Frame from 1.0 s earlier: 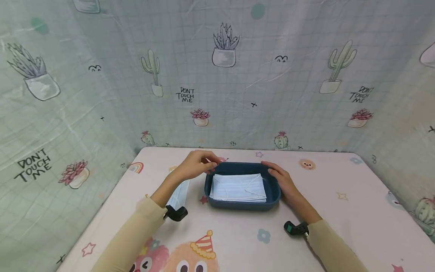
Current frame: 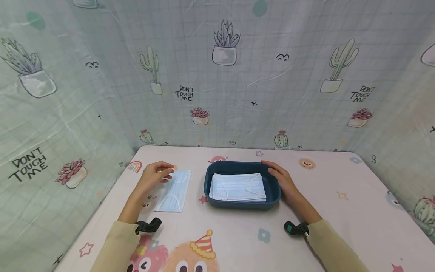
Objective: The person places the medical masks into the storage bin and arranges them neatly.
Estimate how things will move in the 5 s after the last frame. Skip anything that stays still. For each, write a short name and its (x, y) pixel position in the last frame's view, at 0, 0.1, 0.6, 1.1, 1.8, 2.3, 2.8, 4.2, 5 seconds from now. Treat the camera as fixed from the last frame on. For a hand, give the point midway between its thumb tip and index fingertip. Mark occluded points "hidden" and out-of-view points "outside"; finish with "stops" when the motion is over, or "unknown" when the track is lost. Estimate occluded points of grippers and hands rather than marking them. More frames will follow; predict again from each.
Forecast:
left hand: (170, 168) (169, 168) (166, 173) (167, 176) (169, 180) (170, 183) (169, 182) (171, 176) (172, 176)

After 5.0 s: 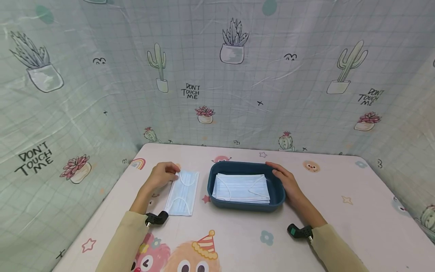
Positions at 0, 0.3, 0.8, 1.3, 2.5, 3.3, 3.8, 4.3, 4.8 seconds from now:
light blue medical mask: (183, 193) (183, 191) (184, 183) (185, 181) (184, 158) (205, 154) (227, 159) (242, 176) (243, 184)
left hand: (176, 175) (178, 174) (178, 174) (178, 174) (173, 157) (196, 151) (222, 153) (238, 166) (240, 175)

